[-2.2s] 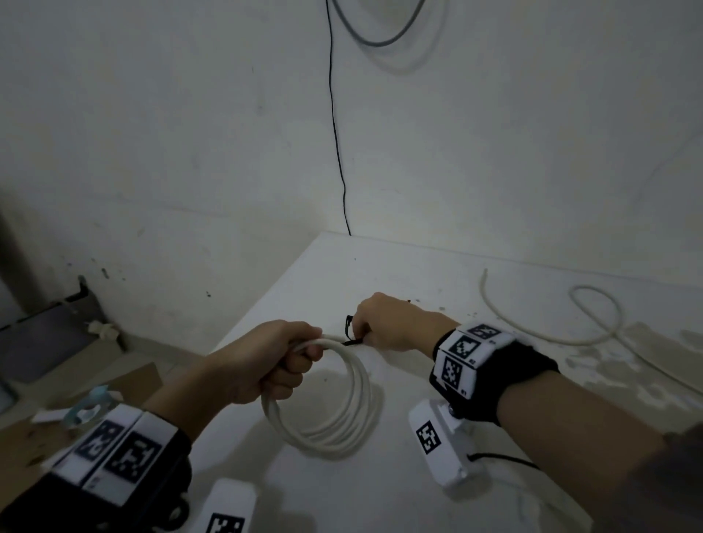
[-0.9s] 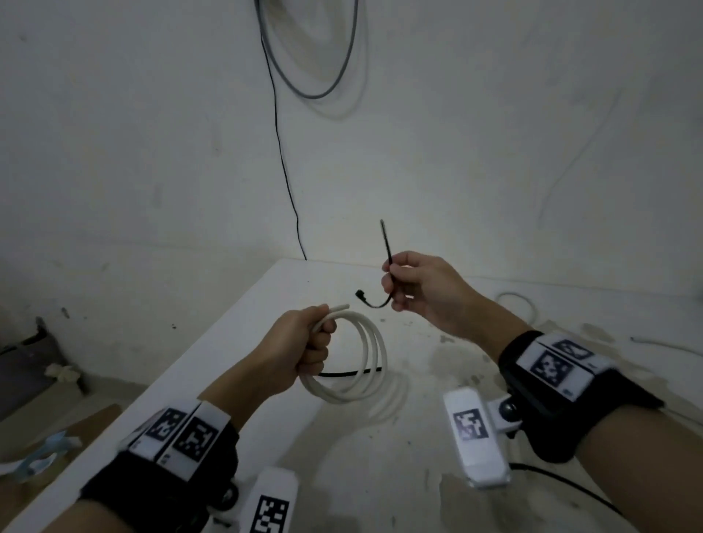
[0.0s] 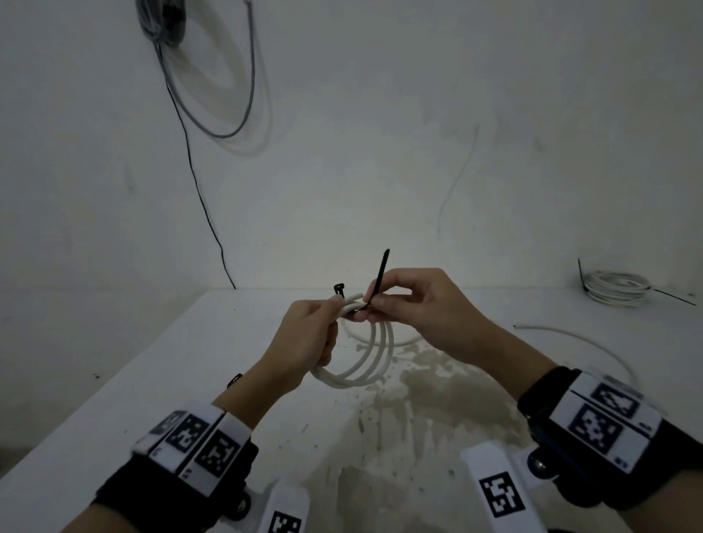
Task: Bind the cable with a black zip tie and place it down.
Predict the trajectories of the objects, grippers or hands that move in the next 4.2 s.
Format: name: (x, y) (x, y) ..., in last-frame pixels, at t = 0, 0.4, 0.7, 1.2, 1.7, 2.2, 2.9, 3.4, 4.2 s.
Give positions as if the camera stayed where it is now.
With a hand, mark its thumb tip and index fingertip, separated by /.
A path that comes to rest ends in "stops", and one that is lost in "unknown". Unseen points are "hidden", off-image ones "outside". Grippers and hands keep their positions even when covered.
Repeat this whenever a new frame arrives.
coiled white cable: (356, 345) (365, 329) (365, 324) (373, 325) (374, 324) (368, 329) (390, 342) (402, 350) (405, 362)
black zip tie: (375, 295) (389, 280) (374, 297) (379, 285) (381, 291) (375, 285) (391, 298) (403, 286) (415, 305)
left hand: (337, 295)/(348, 329) (350, 280)/(374, 286) (346, 268)/(371, 272) (355, 269)/(376, 282) (375, 280)/(381, 287) (363, 273)/(379, 282) (376, 286)/(391, 274) (392, 289)/(414, 297) (403, 303)/(425, 312)
right hand: (373, 298)/(363, 302) (393, 257)/(374, 280) (380, 272)/(371, 282) (384, 279)/(376, 287) (386, 292)/(387, 298) (376, 285)/(370, 293) (380, 269)/(379, 277) (408, 235)/(401, 246) (422, 258)/(426, 242)

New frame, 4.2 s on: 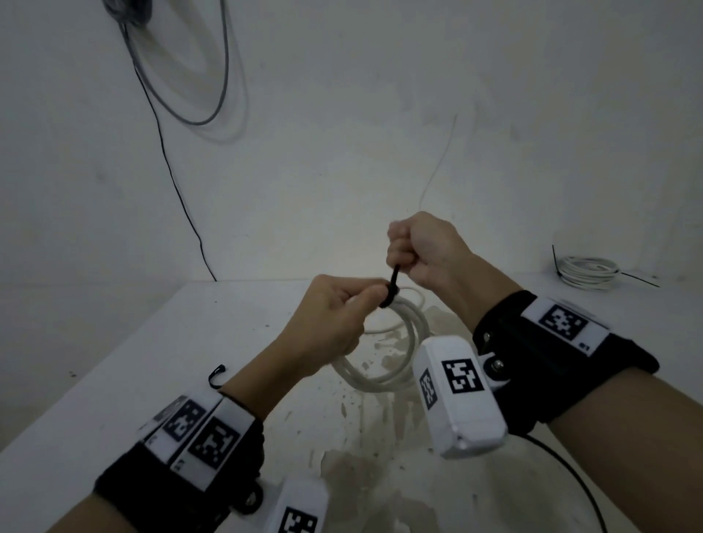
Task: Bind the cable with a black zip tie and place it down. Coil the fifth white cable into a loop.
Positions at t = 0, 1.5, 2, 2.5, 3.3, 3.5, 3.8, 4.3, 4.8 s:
coiled white cable: (381, 344) (389, 290) hidden hidden (588, 260) stops
black zip tie: (391, 289) (378, 249) hidden hidden (607, 255) stops
white cable: (415, 293) (415, 293) (415, 293) (415, 293) (412, 284) (411, 282) (411, 280) (454, 260) (391, 286)
left hand: (379, 287)/(400, 296) (349, 261)/(368, 273) unknown
right hand: (399, 243)/(402, 227) (419, 298)/(411, 299) unknown

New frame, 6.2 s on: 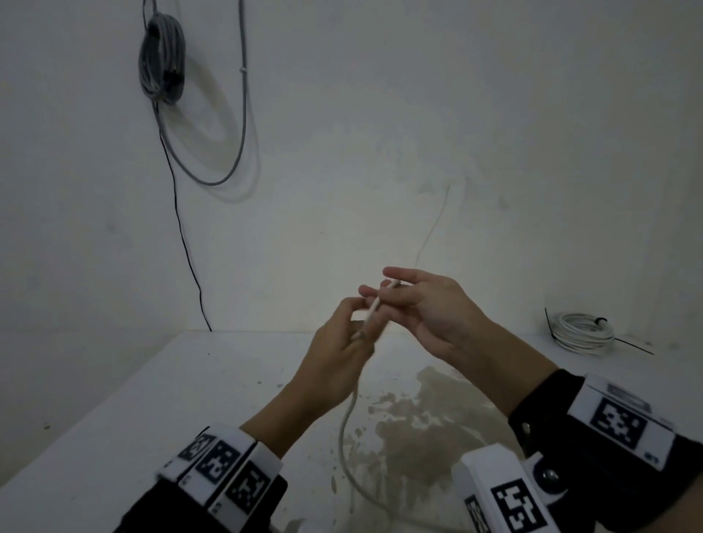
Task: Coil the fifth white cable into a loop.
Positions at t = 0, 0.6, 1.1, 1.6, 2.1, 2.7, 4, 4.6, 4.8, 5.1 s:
white cable: (357, 379) (373, 339) (365, 333) (309, 316) (294, 307) (301, 307) (323, 318) (329, 367) (364, 362) (383, 345)
left hand: (386, 309)/(385, 304) (346, 267)/(349, 311) (319, 259)/(317, 309) (263, 234)/(265, 288) (260, 247)/(267, 279) (271, 237)/(283, 251) (357, 296)/(371, 333) (359, 320)/(340, 344) (363, 311)/(351, 332) (356, 305)/(352, 332)
right hand: (377, 292)/(377, 271) (362, 262)/(377, 274) (386, 243)/(380, 276) (369, 375)/(382, 407) (379, 325)/(427, 359) (361, 379)/(387, 409) (362, 327)/(348, 309) (386, 335)/(372, 304) (364, 315)/(350, 315) (387, 269)/(387, 302)

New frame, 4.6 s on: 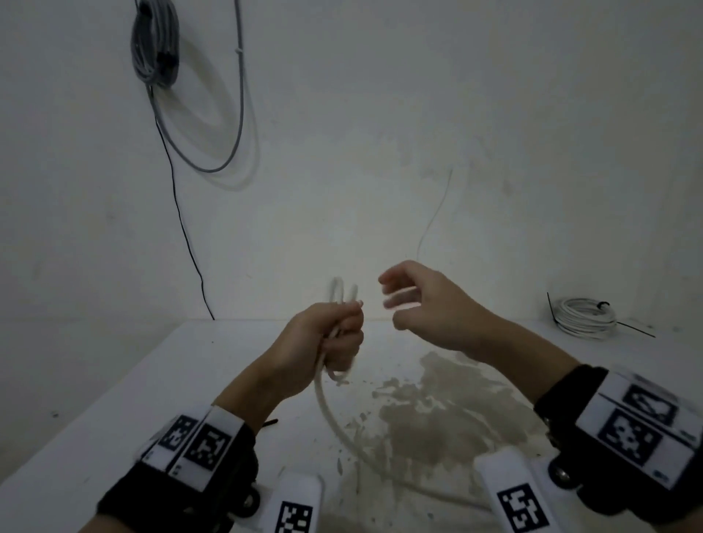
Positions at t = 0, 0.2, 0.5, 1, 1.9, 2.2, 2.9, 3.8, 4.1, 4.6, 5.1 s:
white cable: (335, 352) (371, 346) (390, 330) (373, 320) (285, 253) (332, 308) (334, 309) (321, 308) (327, 303) (324, 307) (356, 363)
left hand: (365, 305)/(346, 329) (370, 295)/(358, 316) (362, 290)/(358, 317) (357, 259)/(336, 293) (228, 194)/(225, 242) (320, 255)/(313, 303) (322, 262)/(361, 300) (289, 267)/(275, 293) (293, 266)/(281, 289) (291, 270)/(279, 291) (340, 299)/(321, 321)
right hand: (391, 320)/(377, 290) (370, 299)/(355, 300) (393, 253)/(393, 287) (394, 235)/(393, 270) (403, 376)/(422, 404) (429, 281)/(435, 301) (333, 296)/(328, 290) (394, 353)/(439, 366) (400, 378)/(458, 378) (399, 443)/(461, 452) (347, 313)/(373, 295)

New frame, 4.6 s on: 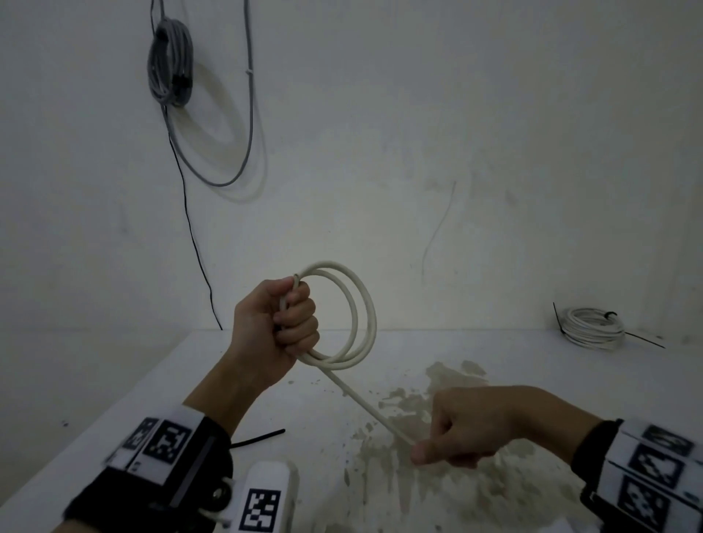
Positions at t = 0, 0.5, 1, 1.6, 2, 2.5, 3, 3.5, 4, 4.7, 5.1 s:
white cable: (332, 319) (363, 373) (363, 363) (369, 343) (365, 347) (369, 354) (366, 370) (366, 349) (323, 337) (352, 407) (360, 391)
left hand: (301, 283)/(288, 303) (347, 311)/(329, 332) (348, 302)/(339, 328) (358, 277)/(355, 303) (339, 269)/(344, 299) (341, 277)/(348, 306) (353, 305)/(345, 332) (338, 275)/(333, 318) (292, 267)/(287, 311) (350, 310)/(332, 356) (350, 304)/(338, 350)
right hand: (405, 454)/(467, 463) (354, 324)/(378, 307) (384, 304)/(384, 322) (402, 280)/(386, 290) (376, 320)/(381, 328) (386, 337)/(385, 329) (380, 325)/(368, 296) (394, 320)/(381, 289) (418, 355)/(426, 357) (366, 327)/(350, 346) (373, 320)/(349, 337)

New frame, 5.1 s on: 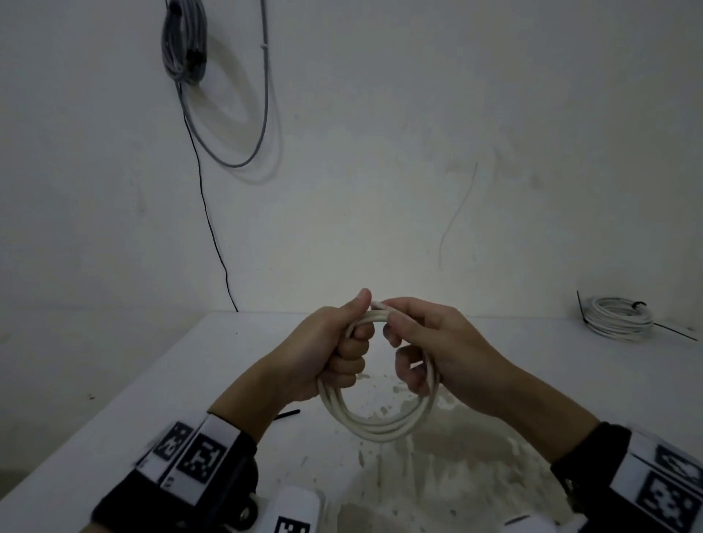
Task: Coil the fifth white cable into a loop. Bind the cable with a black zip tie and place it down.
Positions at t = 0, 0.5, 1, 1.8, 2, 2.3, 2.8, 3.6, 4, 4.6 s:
white cable: (378, 375) (396, 373) (397, 397) (402, 374) (400, 392) (394, 389) (393, 394) (358, 397) (265, 418) (203, 436)
black zip tie: (286, 414) (286, 414) (286, 414) (286, 414) (286, 414) (286, 414) (286, 414) (286, 414) (286, 414) (238, 364)
left hand: (369, 286)/(357, 332) (371, 313)/(384, 326) (391, 325)/(388, 311) (371, 327)/(379, 338) (387, 330)/(372, 359) (380, 331)/(383, 360) (373, 331)/(386, 351) (351, 340)/(350, 355) (264, 351)/(270, 380) (202, 378)/(212, 399)
right hand: (392, 303)/(367, 319) (399, 314)/(379, 320) (390, 328)/(370, 332) (415, 307)/(397, 337) (411, 314)/(393, 358) (405, 318)/(391, 357) (392, 322)/(390, 363) (364, 327)/(356, 359) (286, 357)/(268, 377) (278, 374)/(273, 377)

